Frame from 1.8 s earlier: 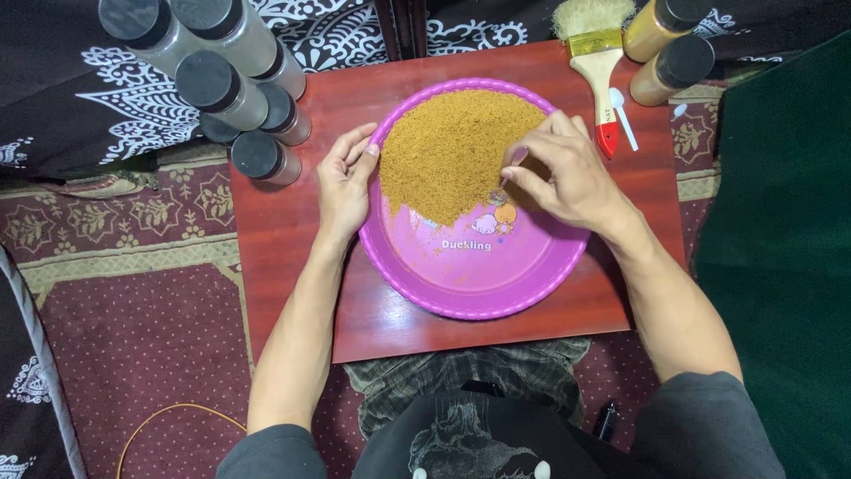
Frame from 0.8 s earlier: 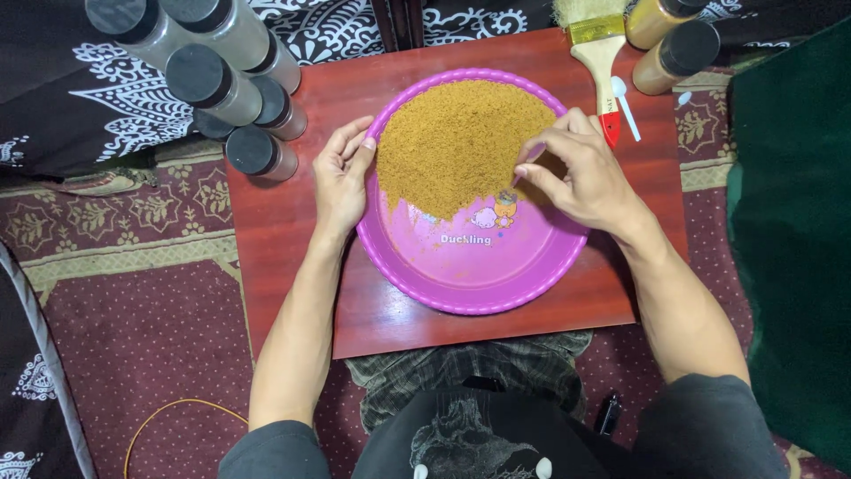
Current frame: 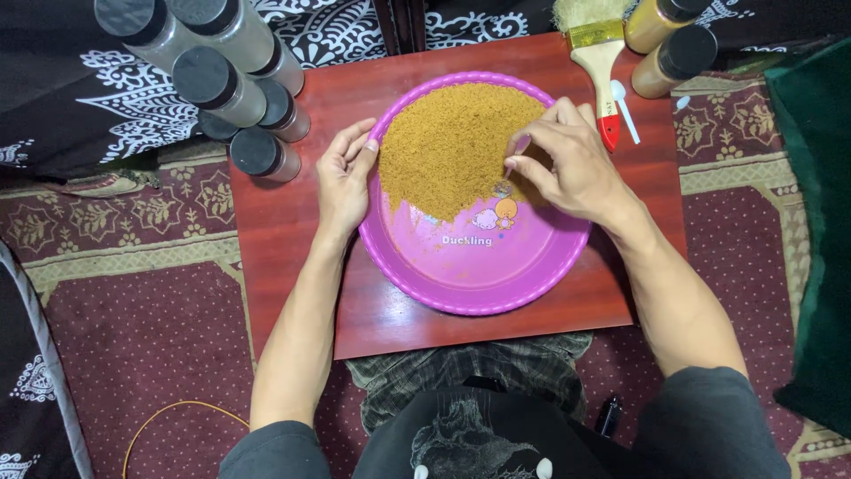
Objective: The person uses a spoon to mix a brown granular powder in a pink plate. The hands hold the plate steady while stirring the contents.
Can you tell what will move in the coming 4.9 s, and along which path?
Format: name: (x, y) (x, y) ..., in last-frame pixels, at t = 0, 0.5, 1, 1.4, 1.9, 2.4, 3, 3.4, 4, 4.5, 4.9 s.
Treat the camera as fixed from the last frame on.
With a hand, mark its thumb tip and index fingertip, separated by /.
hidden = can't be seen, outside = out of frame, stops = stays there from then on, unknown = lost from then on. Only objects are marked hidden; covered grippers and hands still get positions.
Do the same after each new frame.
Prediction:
small metal spoon: (511, 162) (499, 163) (501, 161) (516, 158) (511, 155) (523, 158) (508, 143) (504, 117) (507, 86) (499, 195) (469, 200)
right hand: (509, 162)/(511, 154) (494, 161)/(498, 149) (499, 158)/(501, 146) (515, 151)/(516, 138) (512, 151)/(514, 136) (522, 156)/(524, 140) (508, 140)/(510, 123) (505, 111)/(509, 94) (511, 65)/(522, 62) (496, 193)/(496, 186) (461, 207)/(461, 203)

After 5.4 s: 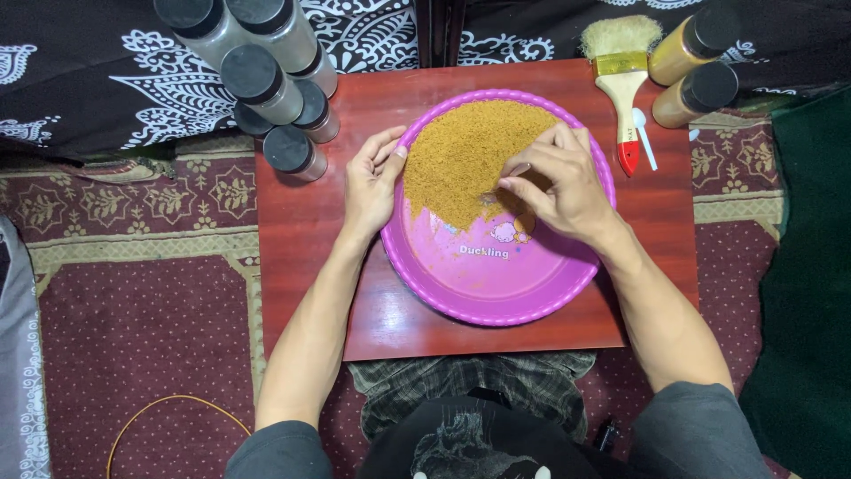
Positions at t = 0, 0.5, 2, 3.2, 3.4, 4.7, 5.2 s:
small metal spoon: (505, 181) (507, 156) (520, 200) (543, 149) (539, 182) (562, 106) (543, 108)
right hand: (499, 182)/(503, 175) (502, 154)/(506, 147) (512, 196)/(514, 190) (546, 143)/(554, 129) (541, 177)/(547, 167) (569, 96)/(582, 86) (545, 111)/(552, 113)

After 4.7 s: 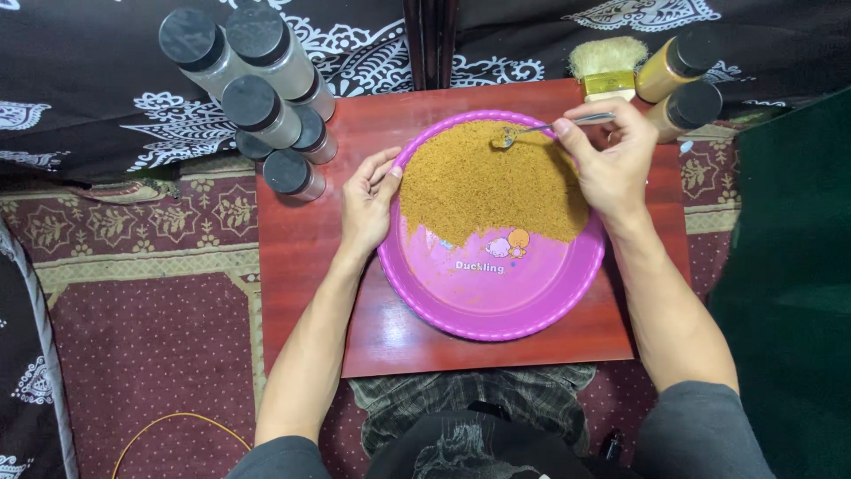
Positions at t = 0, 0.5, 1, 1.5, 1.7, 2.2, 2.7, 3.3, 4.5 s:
small metal spoon: (548, 128) (528, 132) (515, 190) (479, 222) (481, 206) (479, 172) (485, 138) (501, 174) (498, 143)
right hand: (554, 118)/(567, 108) (530, 134)/(537, 135) (521, 186)/(526, 181) (478, 219)/(478, 214) (480, 203)/(481, 197) (478, 169)/(483, 161) (481, 133)/(490, 126) (504, 166)/(507, 159) (497, 141)/(500, 128)

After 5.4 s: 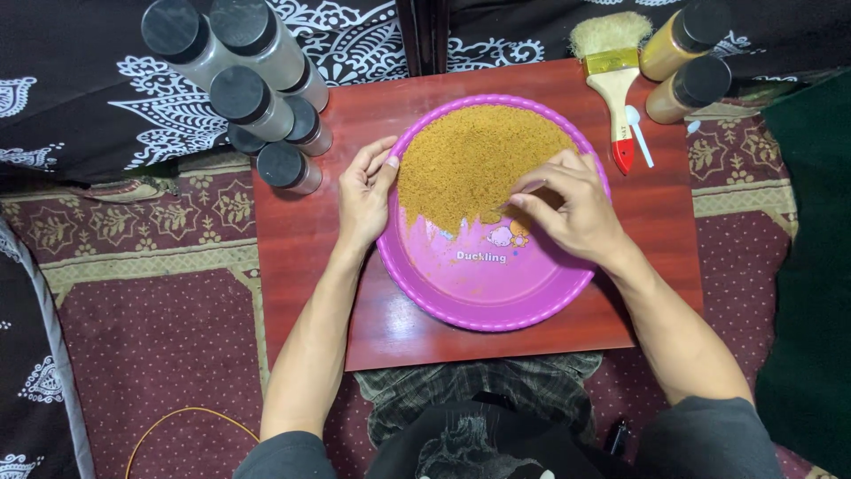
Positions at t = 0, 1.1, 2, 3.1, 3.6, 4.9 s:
small metal spoon: (513, 200) (504, 199) (508, 205) (492, 214) (498, 209) (512, 189)
right hand: (514, 200)/(513, 191) (501, 196)/(501, 192) (508, 199)/(510, 195) (491, 210)/(489, 204) (495, 207)/(495, 201) (514, 185)/(518, 177)

